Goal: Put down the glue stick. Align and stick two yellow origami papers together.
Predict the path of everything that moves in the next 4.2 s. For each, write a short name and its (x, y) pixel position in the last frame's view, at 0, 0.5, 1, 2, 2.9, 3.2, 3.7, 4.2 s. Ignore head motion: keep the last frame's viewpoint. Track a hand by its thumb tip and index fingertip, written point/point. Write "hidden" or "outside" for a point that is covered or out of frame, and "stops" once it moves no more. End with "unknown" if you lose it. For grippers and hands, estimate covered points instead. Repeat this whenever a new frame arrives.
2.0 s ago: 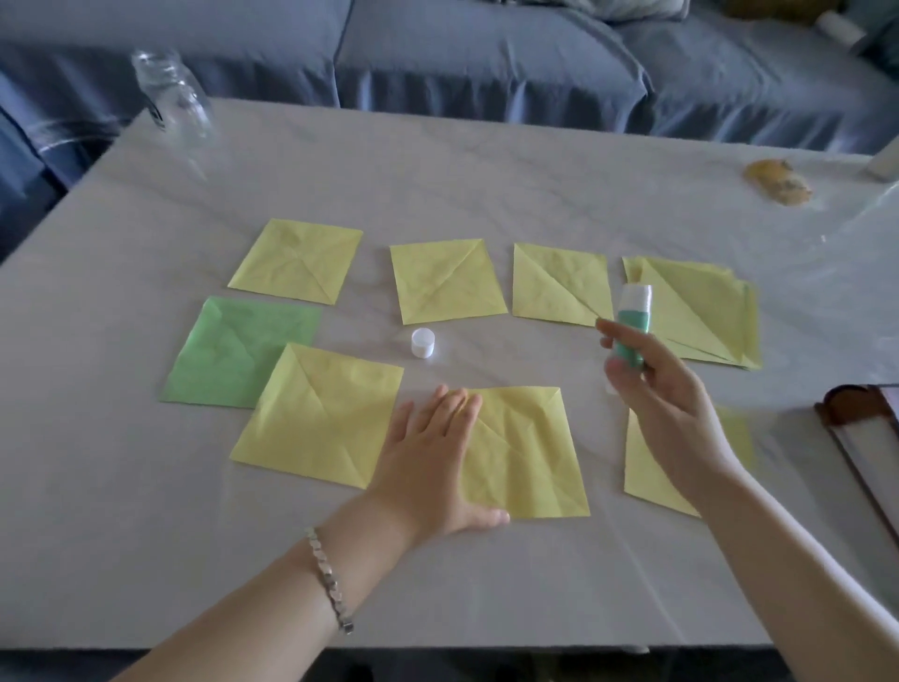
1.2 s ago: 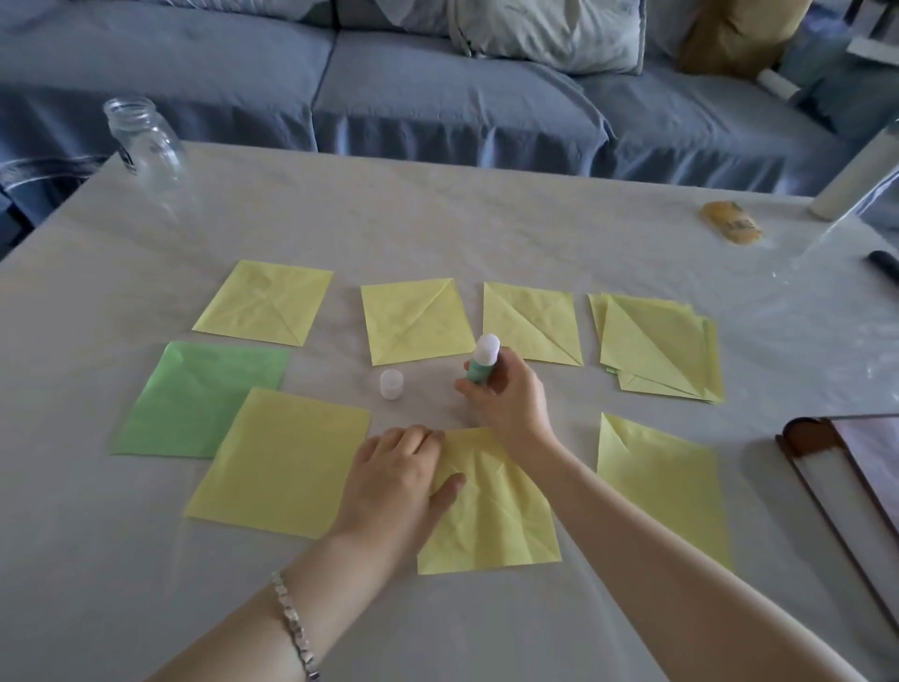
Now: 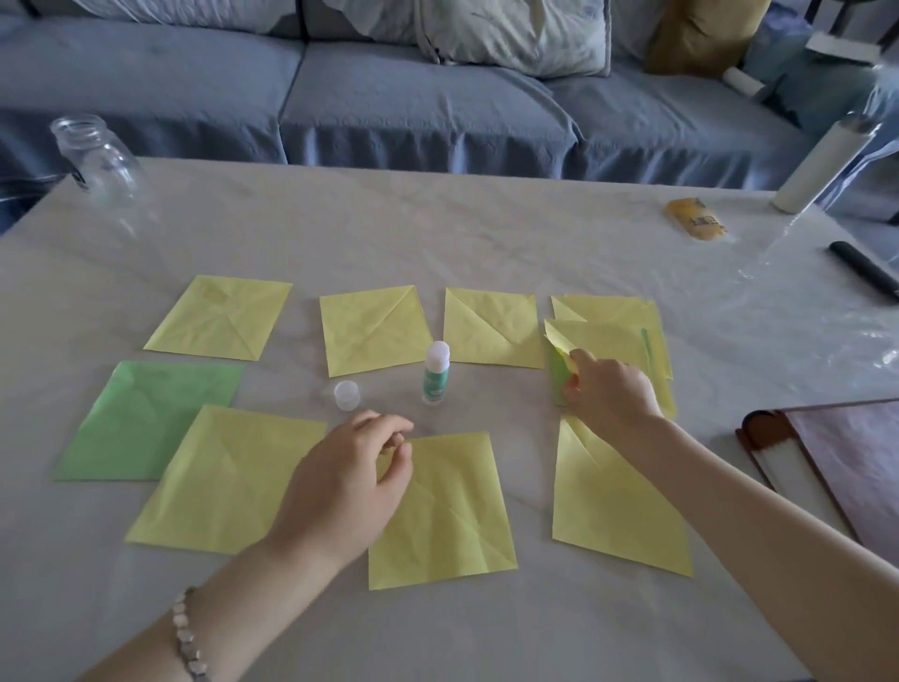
yellow origami paper: (607, 359) (563, 323) (453, 492) (441, 497) stops
left hand: (412, 438)/(413, 431) (450, 398)/(460, 417) (408, 467)/(426, 469) (354, 501)/(365, 461) (363, 508)/(371, 474) (367, 512)/(371, 478) (362, 523)/(376, 495) (400, 535)/(391, 499)
right hand: (575, 370)/(579, 361) (598, 376)/(583, 345) (502, 438)/(521, 404) (450, 468)/(459, 475) (443, 472)/(457, 483) (441, 474)/(456, 483) (440, 474)/(473, 489) (470, 489)/(479, 461)

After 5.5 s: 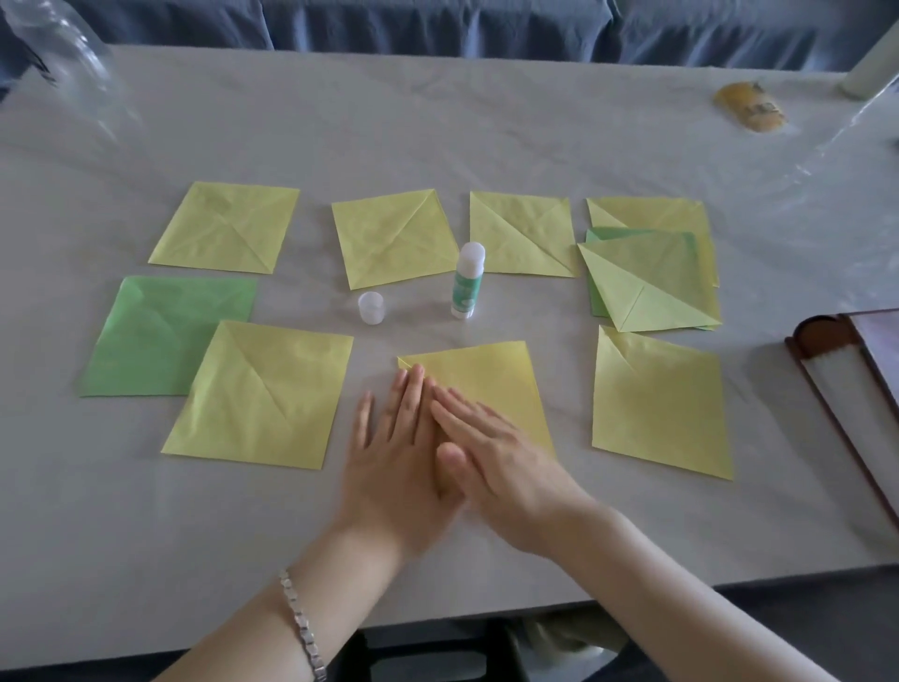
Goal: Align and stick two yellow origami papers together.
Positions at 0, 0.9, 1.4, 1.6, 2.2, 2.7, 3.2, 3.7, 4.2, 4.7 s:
yellow origami paper: (475, 412) (475, 412) (475, 412) (479, 414) (499, 387) (493, 419) (466, 469) (465, 441) stops
left hand: (469, 444)/(428, 366) (476, 461)/(418, 393) (479, 463)/(415, 396) (476, 446)/(421, 359) (489, 384)/(476, 361) (513, 400)/(508, 391) (464, 395)/(462, 391) (407, 397)/(422, 361) (464, 435)/(447, 375) (499, 446)/(428, 389)
right hand: (433, 442)/(424, 380) (423, 402)/(426, 352) (482, 373)/(489, 323) (489, 360)/(490, 352) (554, 402)/(557, 383) (499, 397)/(487, 367) (528, 391)/(533, 397) (503, 388)/(499, 370) (484, 418)/(495, 392) (530, 455)/(543, 424)

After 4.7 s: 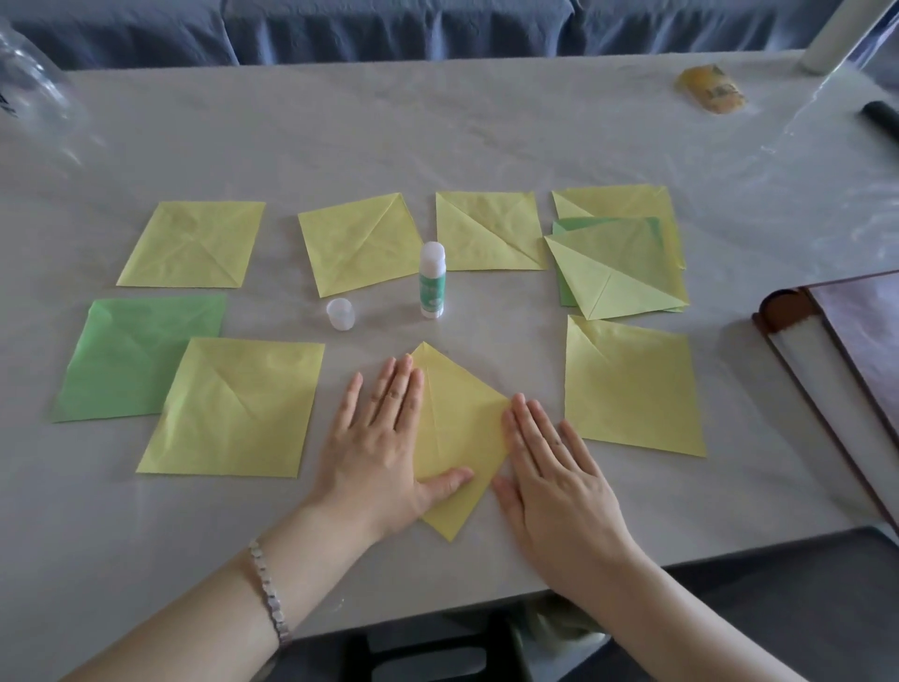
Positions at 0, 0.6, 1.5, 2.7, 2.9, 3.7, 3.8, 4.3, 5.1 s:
yellow origami paper: (441, 437) (441, 437) (442, 439) (696, 383) (689, 387) (676, 387) stops
yellow origami paper: (632, 385) (632, 385) (632, 385) (548, 388) (487, 403) (448, 402) (448, 402) (397, 409) (397, 409)
yellow origami paper: (614, 269) (614, 269) (614, 269) (614, 269) (614, 269) (605, 272) (604, 273) (601, 243) (486, 391)
left hand: (471, 440)/(404, 389) (473, 541)/(425, 385) (421, 466)/(397, 408) (494, 355)/(512, 331) (444, 359)/(447, 314) (400, 371)/(392, 328) (401, 373)/(394, 327) (438, 343)/(438, 318) (414, 392)/(430, 374)
right hand: (502, 447)/(518, 416) (506, 461)/(526, 435) (440, 385)/(460, 366) (753, 356)/(760, 320) (681, 345)/(699, 307) (574, 307)/(604, 284) (578, 310)/(604, 285) (639, 290)/(627, 257) (518, 366)/(509, 361)

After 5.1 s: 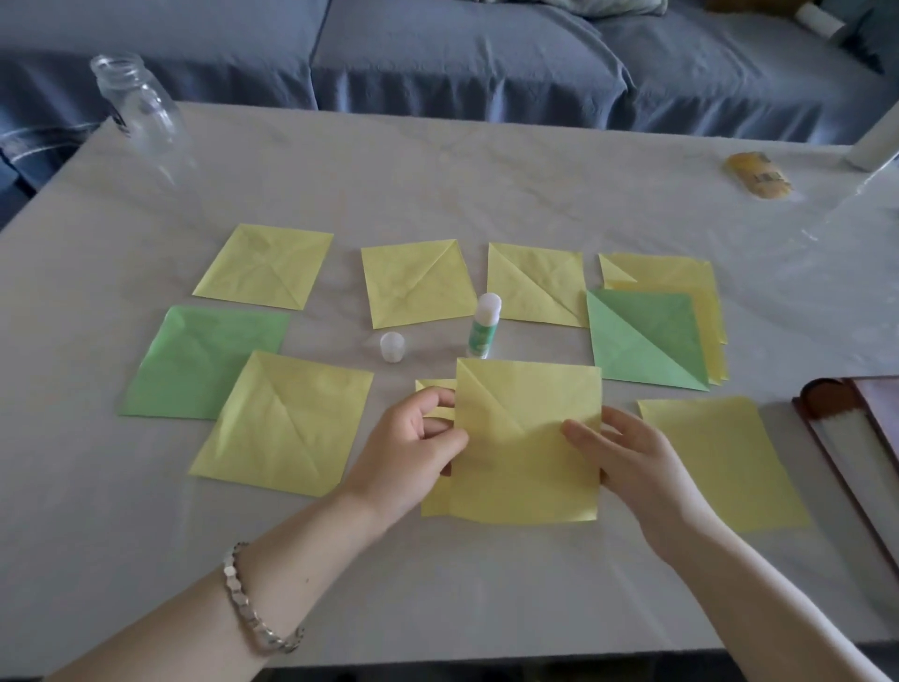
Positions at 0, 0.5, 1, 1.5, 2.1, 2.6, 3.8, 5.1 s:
yellow origami paper: (527, 442) (527, 435) (494, 443) (495, 442) (490, 441) (489, 440) (486, 442) (516, 470)
left hand: (459, 433)/(479, 418) (407, 446)/(407, 412) (408, 443)/(411, 408) (408, 441)/(411, 407) (430, 444)/(412, 404) (461, 469)/(442, 428) (477, 479)/(442, 430) (504, 502)/(471, 449)
right hand: (561, 421)/(552, 415) (560, 413)/(554, 406) (527, 415)/(524, 407) (524, 413)/(523, 407) (523, 415)/(519, 408) (521, 415)/(521, 403) (544, 440)/(544, 413) (564, 437)/(586, 395)

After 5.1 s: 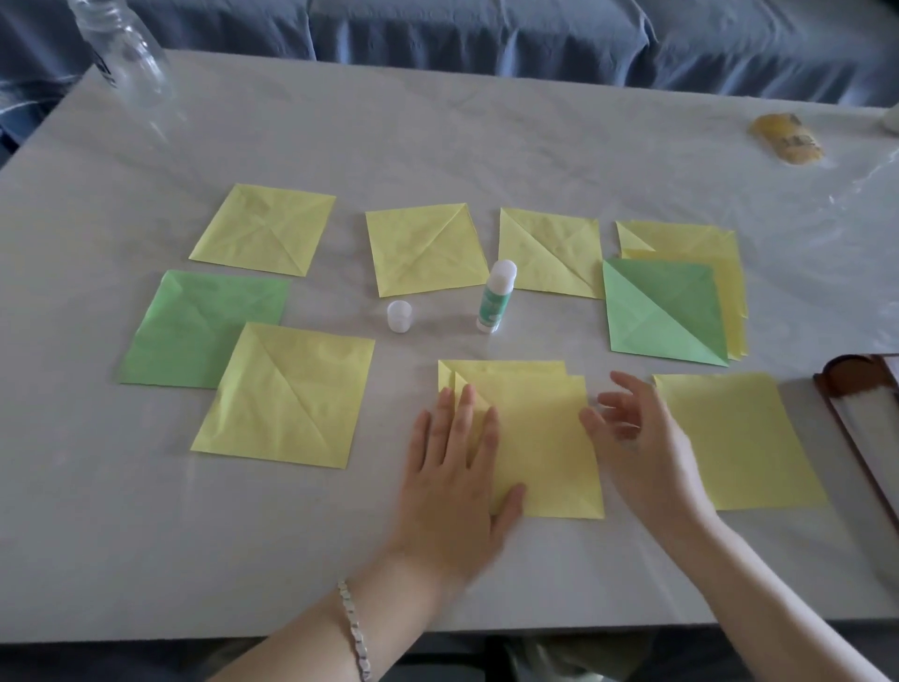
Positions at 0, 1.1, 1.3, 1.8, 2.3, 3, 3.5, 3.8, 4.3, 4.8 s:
yellow origami paper: (503, 371) (518, 371) (485, 435) (576, 395) hidden hidden hidden hidden hidden hidden
yellow origami paper: (527, 444) (567, 452) (567, 451) (597, 401) (629, 381) (617, 399) (587, 406) (538, 482) (494, 506) (494, 505)
left hand: (515, 477)/(480, 422) (503, 351)/(520, 371) (488, 362)/(506, 362) (513, 327)/(535, 335) (534, 296)/(564, 288) (551, 311)/(572, 283) (535, 319)/(547, 318) (507, 392)/(518, 382) (471, 424)/(465, 428) (452, 443)/(462, 435)
right hand: (578, 412)/(602, 369) (581, 392)/(582, 407) (588, 393)/(589, 406) (655, 344)/(625, 360) (736, 326)/(671, 381) (713, 322)/(661, 383) (646, 348)/(659, 334) (576, 404)/(585, 397) (528, 438)/(519, 426) (534, 437)/(536, 418)

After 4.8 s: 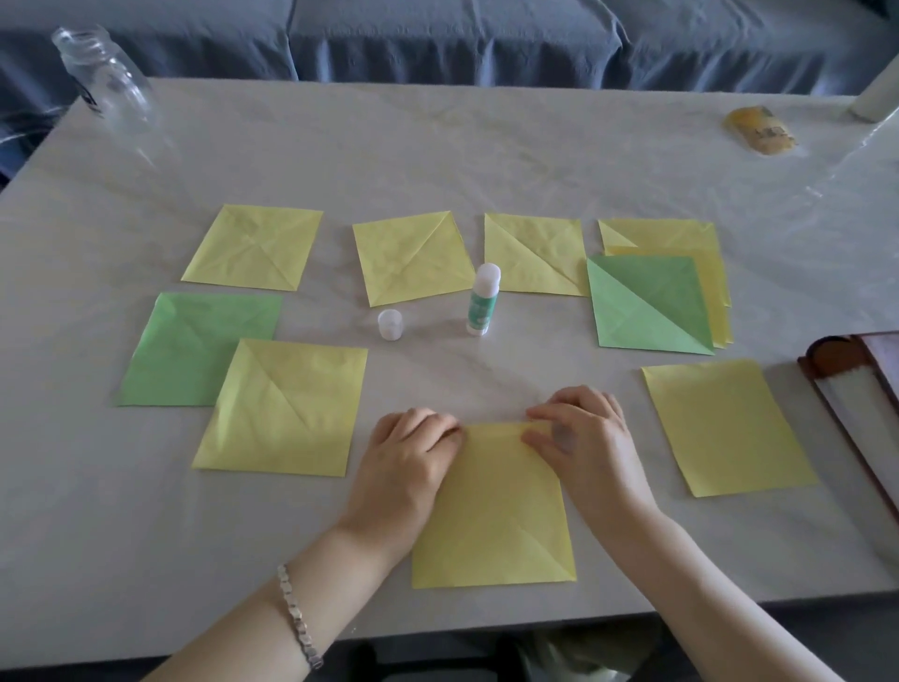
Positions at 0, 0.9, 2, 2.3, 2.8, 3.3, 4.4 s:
left hand: (447, 446)/(457, 437) (449, 481)/(452, 441) (486, 503)/(483, 433) (501, 515)/(472, 430) (503, 515)/(461, 432) (456, 536)/(418, 437) (440, 560)/(406, 440)
right hand: (528, 436)/(528, 416) (537, 464)/(528, 440) (538, 556)/(543, 449) (501, 463)/(501, 418) (518, 543)/(489, 502) (474, 455)/(467, 430) (443, 559)/(411, 530)

